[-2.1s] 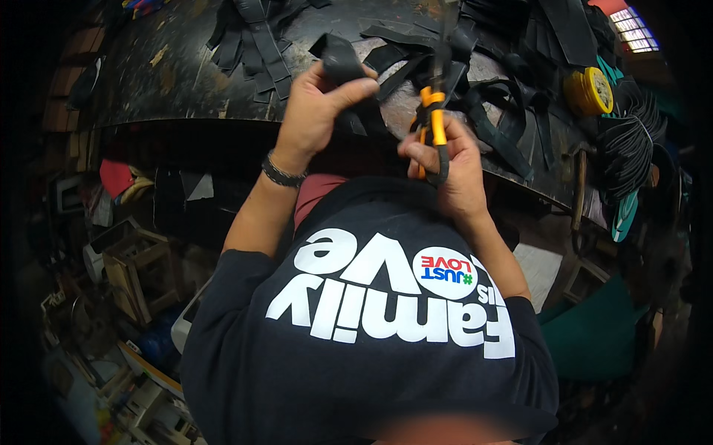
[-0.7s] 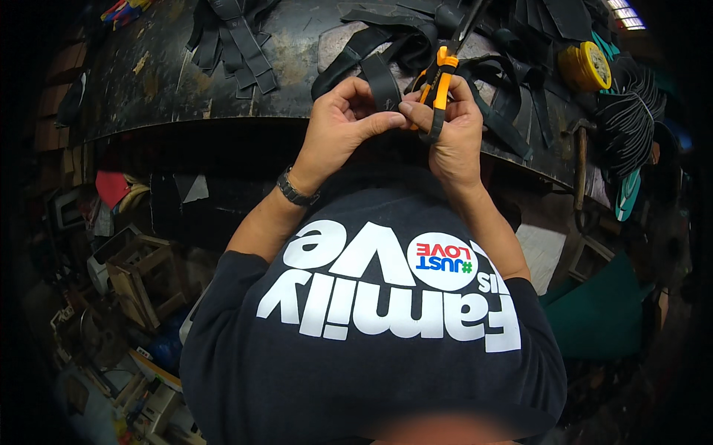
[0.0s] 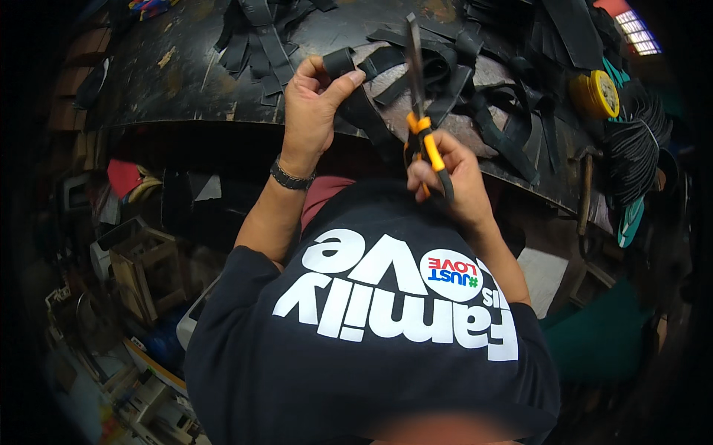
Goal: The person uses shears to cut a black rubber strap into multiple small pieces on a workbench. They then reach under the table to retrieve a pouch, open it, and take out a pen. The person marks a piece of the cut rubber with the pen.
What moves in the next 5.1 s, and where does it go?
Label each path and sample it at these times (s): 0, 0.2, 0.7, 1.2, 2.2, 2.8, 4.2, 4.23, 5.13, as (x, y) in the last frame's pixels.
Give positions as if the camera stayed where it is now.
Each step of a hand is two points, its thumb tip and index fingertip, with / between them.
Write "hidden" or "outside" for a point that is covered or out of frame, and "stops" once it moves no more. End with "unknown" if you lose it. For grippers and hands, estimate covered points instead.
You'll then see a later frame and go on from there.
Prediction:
orange and black shears: (419, 122) (394, 145) (387, 139) (429, 113) (489, 92) (457, 72) (465, 58) (469, 58) (408, 149)
black rubber strip: (345, 76) (316, 63) (319, 67) hidden hidden hidden hidden hidden hidden
black rubber strip: hidden hidden hidden hidden (415, 48) (415, 109) (403, 88) (401, 88) (349, 57)
left hand: (358, 76)/(348, 64) (331, 60)/(315, 48) (338, 68)/(324, 53) (337, 13)/(335, 8) (394, 61)/(397, 60) (355, 111)/(353, 98) (406, 102)/(399, 94) (405, 100)/(397, 92) (364, 66)/(352, 52)
right hand: (408, 166)/(417, 154) (395, 190)/(398, 175) (387, 178)/(393, 176) (427, 146)/(418, 148) (453, 126)/(457, 110) (425, 120)/(442, 98) (426, 95)/(445, 80) (427, 95)/(446, 81) (410, 188)/(413, 182)

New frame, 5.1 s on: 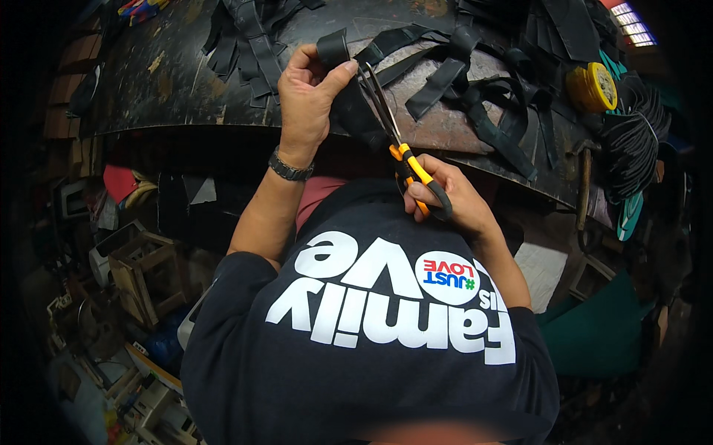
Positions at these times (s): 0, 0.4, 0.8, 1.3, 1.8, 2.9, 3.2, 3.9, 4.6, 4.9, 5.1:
orange and black shears: (400, 148) (413, 127) (404, 104) (406, 98) (434, 83) (459, 69) (495, 70) (403, 146) (415, 136) stops
black rubber strip: (336, 56) (342, 61) (366, 77) (376, 74) (387, 98) (383, 79) (368, 52) (343, 39) (311, 8) outside (245, 0)
left hand: (353, 64)/(339, 49) (359, 69)/(350, 54) (376, 67)/(372, 51) (386, 74)/(385, 58) (395, 123)/(395, 105) (401, 109)/(395, 78) (386, 74)/(377, 53) (367, 54)/(355, 36) (338, 30)/(321, 3) outside (257, 7)/outside
right hand: (404, 188)/(407, 181) (406, 172)/(416, 158) (399, 151)/(408, 122) (393, 146)/(409, 120) (405, 132)/(420, 107) (433, 115)/(451, 95) (465, 108)/(482, 99) (411, 177)/(405, 176) (417, 167)/(414, 172) stops

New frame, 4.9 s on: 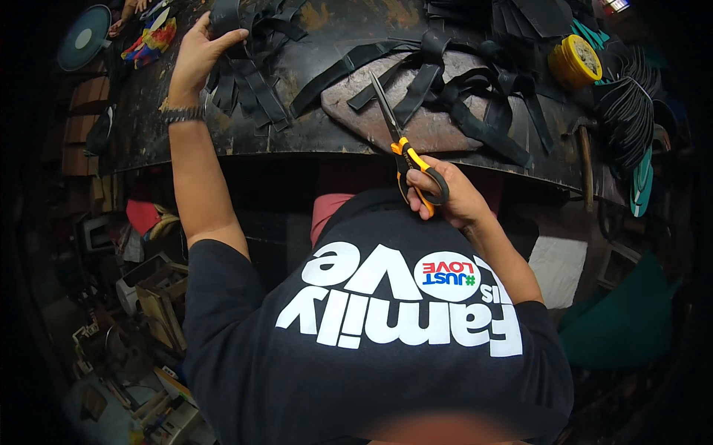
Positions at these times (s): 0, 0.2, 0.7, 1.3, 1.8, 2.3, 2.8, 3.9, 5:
orange and black shears: (400, 144) (402, 144) (423, 135) (420, 133) (407, 135) (413, 141) (391, 141) (425, 105) (418, 118)
black rubber strip: (228, 24) (237, 40) hidden hidden hidden hidden hidden hidden hidden
black rubber strip: (354, 59) (354, 59) (354, 59) (379, 48) (347, 70) (335, 78) (335, 83) (379, 121) (244, 73)
left hand: (242, 37)/(236, 18) (248, 46)/(227, 31) (309, 46)/(294, 30) (400, 55)/(388, 43) (362, 52)/(359, 46) (358, 64)/(350, 56) (345, 70)/(341, 63) (386, 161)/(400, 161) (237, 30)/(211, 17)
right hand: (407, 170)/(406, 178) (409, 168)/(409, 177) (439, 151)/(423, 171) (438, 146)/(419, 171) (431, 151)/(411, 176) (432, 166)/(417, 179) (415, 153)/(399, 181) (406, 151)/(408, 137) (401, 162)/(405, 147)

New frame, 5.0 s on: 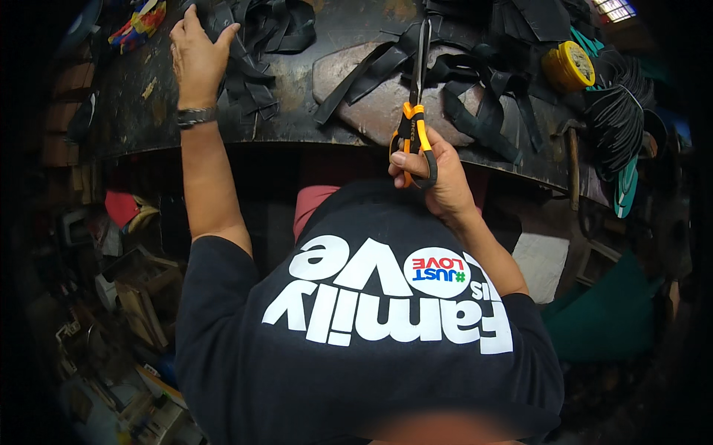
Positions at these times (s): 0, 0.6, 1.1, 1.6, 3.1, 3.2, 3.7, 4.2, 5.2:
orange and black shears: (413, 110) (422, 106) (410, 113) (421, 110) (392, 135) (390, 137) (379, 143) (373, 143) (371, 141)
black rubber strip: (401, 47) (423, 44) (401, 47) (404, 52) (342, 54) (332, 55) (311, 66) (304, 67) (304, 69)
left hand: (232, 12)/outside (443, 33)/(426, 33) (395, 39)/(399, 26) (405, 42)/(401, 33) (341, 49)/(342, 41) (334, 55)/(334, 45) (321, 70)/(314, 57) (320, 66)/(313, 56) (327, 70)/(317, 58)
right hand: (394, 154)/(398, 140) (421, 135)/(412, 138) (426, 137)/(403, 154) (439, 134)/(410, 147) (404, 159)/(395, 171) (404, 163)/(395, 175) (395, 166)/(389, 177) (389, 167)/(381, 175) (387, 164)/(380, 175)

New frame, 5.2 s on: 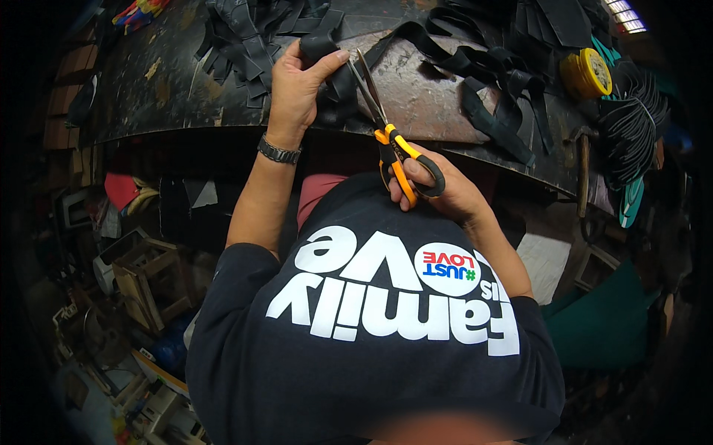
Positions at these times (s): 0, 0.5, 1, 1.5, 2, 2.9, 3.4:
orange and black shears: (385, 132) (387, 128) (407, 119) (452, 107) (421, 114) (406, 132) (396, 144)
black rubber strip: (321, 53) (326, 53) (249, 17) hidden hidden hidden hidden
black rubber strip: (410, 31) (410, 31) (410, 31) (411, 46) (377, 88) (350, 75) (331, 77)
left hand: (343, 55)/(333, 43) (348, 59)/(340, 46) (260, 7)/outside (411, 39)/(417, 26) (346, 82)/(364, 79) (354, 75)/(348, 63) (332, 66)/(325, 55)
right hand: (402, 158)/(392, 168) (401, 153)/(397, 165) (418, 145)/(408, 158) (471, 126)/(438, 141) (436, 140)/(418, 156) (418, 155)/(413, 170) (408, 174)/(403, 174)

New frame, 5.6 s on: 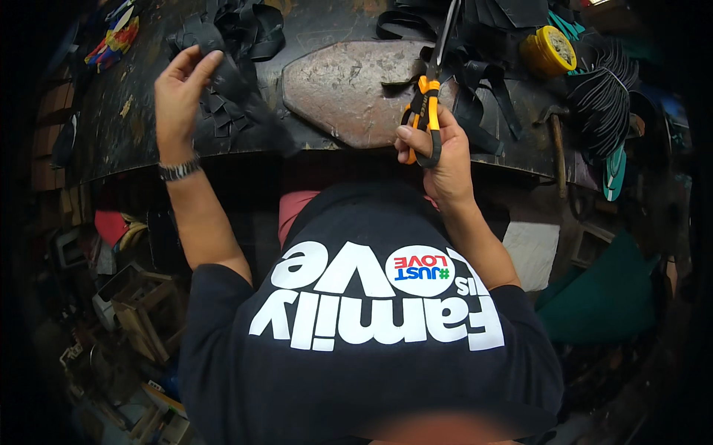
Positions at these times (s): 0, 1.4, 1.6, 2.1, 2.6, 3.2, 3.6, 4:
orange and black shears: (429, 85) (381, 116) (391, 119) (384, 126) (363, 141) (364, 134) (350, 132) (362, 119)
black rubber strip: hidden (345, 91) (344, 98) (326, 86) (312, 89) (307, 94) (302, 95) (303, 102)
left hand: (220, 51)/(215, 44) (349, 48)/(349, 54) (375, 72)/(362, 82) (327, 61)/(331, 52) (316, 71)/(315, 57) (311, 75)/(308, 63) (304, 77)/(302, 63) (306, 82)/(304, 65)
right hand: (401, 129)/(414, 115) (382, 154)/(383, 153) (390, 153)/(388, 154) (403, 151)/(389, 167) (397, 157)/(376, 179) (398, 151)/(376, 173) (390, 150)/(366, 175) (411, 137)/(372, 160)

